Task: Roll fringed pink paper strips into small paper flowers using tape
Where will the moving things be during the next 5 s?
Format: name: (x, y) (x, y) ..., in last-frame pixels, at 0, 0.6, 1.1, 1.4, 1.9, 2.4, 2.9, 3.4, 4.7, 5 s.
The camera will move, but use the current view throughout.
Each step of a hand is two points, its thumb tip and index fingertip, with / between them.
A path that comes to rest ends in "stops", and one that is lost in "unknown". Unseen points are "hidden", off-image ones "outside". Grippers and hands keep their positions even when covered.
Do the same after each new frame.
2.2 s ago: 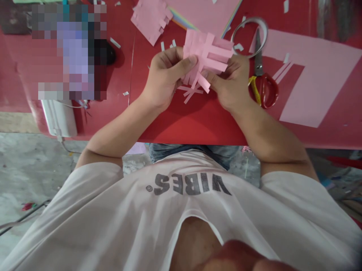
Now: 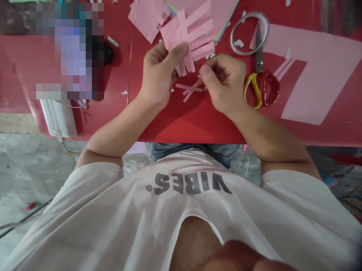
fringed pink paper piece: (188, 38) (199, 57) (205, 67) (204, 66) (203, 70) (201, 74) (201, 74) stops
left hand: (186, 42)/(189, 49) (198, 55)/(202, 58) (203, 66)/(202, 75) (202, 62)/(200, 74) (205, 68)/(207, 67) (203, 62)/(204, 74) (204, 61)/(203, 77) (202, 61)/(200, 76) (200, 65)/(201, 73) (203, 66)/(201, 76)
right hand: (205, 63)/(203, 79) (243, 30)/(237, 28) (213, 63)/(222, 34) (213, 60)/(217, 49) (209, 63)/(208, 54) (211, 63)/(207, 59) (210, 63)/(206, 59) (209, 65)/(203, 57) (200, 80)/(200, 64) (202, 77)/(199, 66)

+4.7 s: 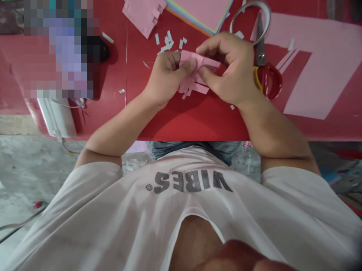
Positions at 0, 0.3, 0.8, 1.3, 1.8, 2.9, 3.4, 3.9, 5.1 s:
fringed pink paper piece: (197, 72) (197, 71) (194, 63) (183, 48) stops
left hand: (198, 59)/(199, 68) (201, 60)/(199, 71) (195, 51)/(196, 60) (182, 44)/(189, 46) (178, 39)/(188, 44) (178, 42)/(187, 44) (178, 41)/(187, 42) (177, 42)/(187, 42) (177, 40)/(182, 49)
right hand: (198, 75)/(198, 58) (200, 72)/(196, 60) (205, 60)/(204, 43) (189, 85)/(198, 64) (190, 72)/(192, 83) (187, 74)/(190, 80) (188, 73)/(190, 69) (189, 73)/(188, 64) (187, 79)/(187, 56)

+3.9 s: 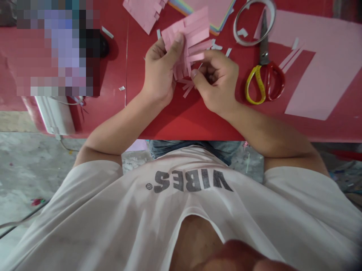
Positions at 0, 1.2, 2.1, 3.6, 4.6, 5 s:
fringed pink paper piece: (186, 42) (185, 43) (194, 54) (200, 64) (212, 99) (207, 102)
white tape roll: (255, 22) (255, 22) (255, 22) (255, 22) (258, 15) (250, 14)
left hand: (180, 38)/(190, 39) (180, 36)/(185, 45) (200, 54)/(202, 45) (208, 59)/(210, 63) (210, 101)/(218, 83) (212, 75)/(221, 41)
right hand: (191, 70)/(191, 61) (189, 77)/(189, 53) (205, 64)/(206, 36) (214, 47)/(210, 55) (248, 40)/(250, 38) (229, 47)/(241, 52)

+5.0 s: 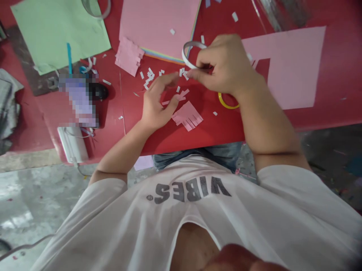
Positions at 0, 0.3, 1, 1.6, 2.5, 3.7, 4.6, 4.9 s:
white tape roll: (196, 55) (194, 57) (198, 55) (192, 59) (185, 58) (194, 63) stops
small piece of tape: hidden hidden hidden hidden (148, 54) (184, 66) (186, 71) (185, 73)
left hand: (181, 98)/(181, 75) (184, 89)/(182, 55) (181, 85)/(183, 63) (178, 77)/(180, 81) (146, 57)/(154, 67) (185, 97)/(189, 67) (181, 90)/(189, 77) (182, 93)/(191, 79)
right hand: (189, 76)/(201, 76) (181, 77)/(188, 81) (187, 69)/(189, 78) (185, 77)/(185, 87) (187, 77)/(182, 91) (191, 71)/(191, 73) (189, 82)/(190, 81) (191, 82)/(190, 81)

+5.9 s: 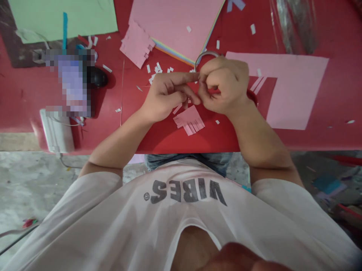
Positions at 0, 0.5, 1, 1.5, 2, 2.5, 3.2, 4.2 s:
left hand: (190, 95)/(205, 82) (185, 103)/(205, 71) (187, 103)/(207, 71) (183, 105)/(207, 74) (189, 96)/(202, 76) (190, 88)/(201, 76) (189, 84)/(196, 74) (195, 101)/(193, 46)
right hand: (200, 90)/(204, 88) (199, 79)/(206, 82) (202, 76)/(208, 81) (203, 82)/(210, 83) (213, 68)/(222, 72) (212, 59)/(210, 66) (197, 73)/(194, 71) (194, 87)/(189, 47)

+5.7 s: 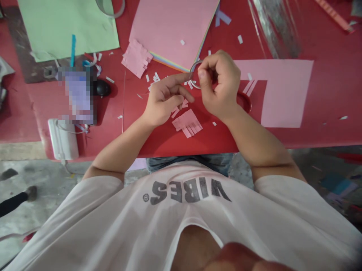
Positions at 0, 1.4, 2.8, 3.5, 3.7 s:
left hand: (185, 98)/(194, 77) (183, 92)/(191, 77) (191, 104)/(194, 86) (183, 94)/(191, 74) (182, 90)/(190, 75)
right hand: (204, 71)/(200, 76) (199, 71)/(197, 79) (194, 86)/(209, 76) (196, 81)/(193, 73) (202, 74)/(196, 64)

